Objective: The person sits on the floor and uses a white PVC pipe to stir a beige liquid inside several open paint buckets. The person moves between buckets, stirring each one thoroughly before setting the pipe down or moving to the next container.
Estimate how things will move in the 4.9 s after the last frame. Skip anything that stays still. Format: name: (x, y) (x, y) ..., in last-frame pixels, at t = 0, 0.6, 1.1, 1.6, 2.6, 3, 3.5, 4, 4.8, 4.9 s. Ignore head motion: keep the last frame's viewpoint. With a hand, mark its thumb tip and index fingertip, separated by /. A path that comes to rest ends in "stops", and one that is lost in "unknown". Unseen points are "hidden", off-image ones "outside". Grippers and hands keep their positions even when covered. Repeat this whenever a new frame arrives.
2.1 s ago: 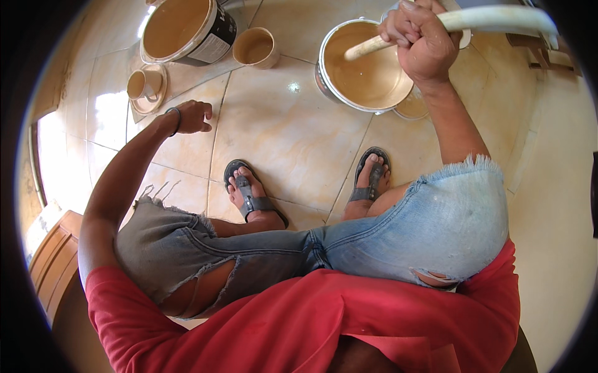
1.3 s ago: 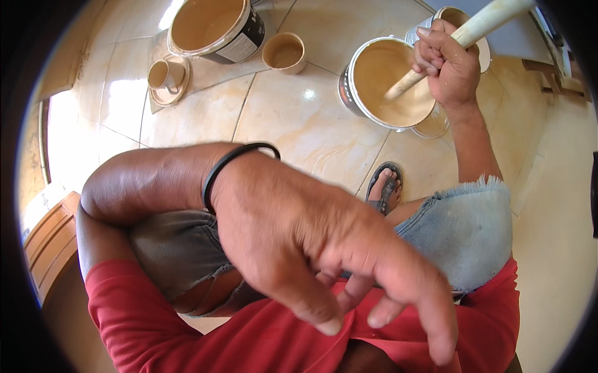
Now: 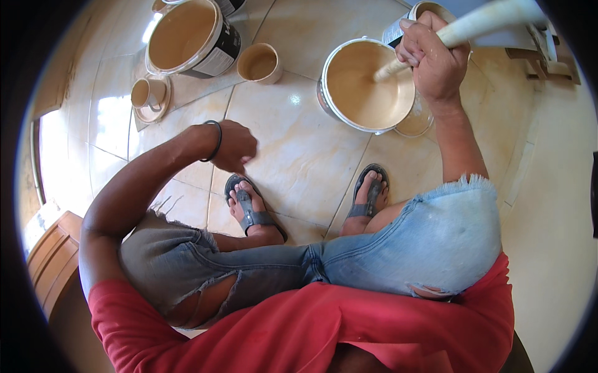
white PVC pipe: (448, 35) (440, 34) (448, 40) (442, 40) (420, 51) (447, 39) (456, 53) (476, 76) (459, 79) (474, 85)
left hand: (241, 175)/(235, 163) (212, 149)/(206, 141) (215, 144)/(212, 134) stops
right hand: (409, 22)/(427, 49) (407, 22)/(423, 47) (414, 23)/(429, 51) (409, 24)/(421, 47) (403, 21)/(421, 43) (417, 27)/(431, 46) (439, 34)/(450, 58) (460, 51)/(469, 75) (451, 51)/(455, 77) (456, 54)/(460, 80)

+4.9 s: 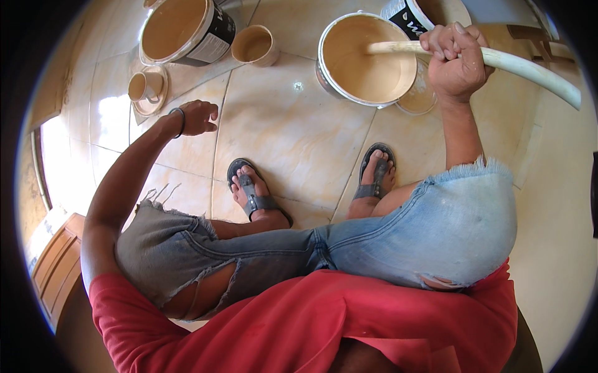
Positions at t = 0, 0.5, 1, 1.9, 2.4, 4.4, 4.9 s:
white PVC pipe: (477, 55) (473, 53) (475, 56) (469, 42) (470, 50) hidden hidden
right hand: (455, 24)/(461, 50) (462, 25)/(463, 47) (480, 32)/(480, 54) (458, 19)/(466, 42) (467, 22)/(472, 45) unknown

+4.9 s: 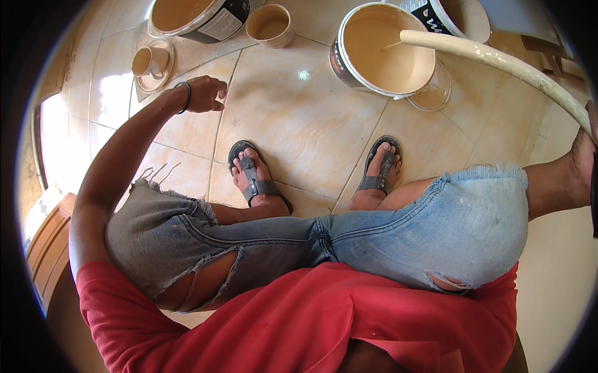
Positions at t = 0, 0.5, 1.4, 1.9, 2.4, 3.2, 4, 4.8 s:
white PVC pipe: hidden (478, 47) (486, 26) (485, 25) (488, 24) (494, 35) (472, 19) (484, 29)

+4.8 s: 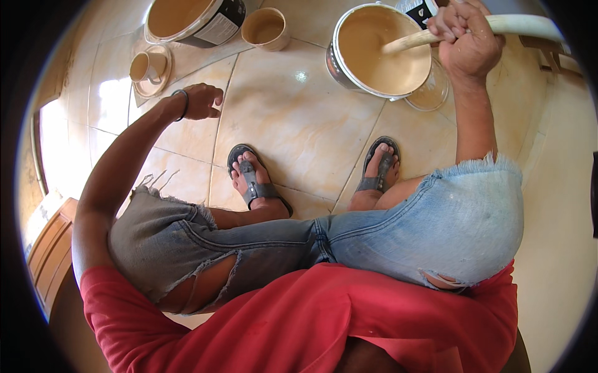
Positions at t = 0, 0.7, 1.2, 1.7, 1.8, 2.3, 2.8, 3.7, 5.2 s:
white PVC pipe: (477, 26) (487, 35) (489, 38) (490, 41) (474, 31) (469, 30) (474, 38) (471, 37) (459, 36)
right hand: outside/(471, 23) (464, 2)/(468, 26) (474, 5)/(476, 29) (479, 14)/(483, 37) (472, 8)/(474, 31) outside/(471, 28) (425, 32)/(423, 31) (415, 32)/(415, 33) (422, 40)/(425, 44)

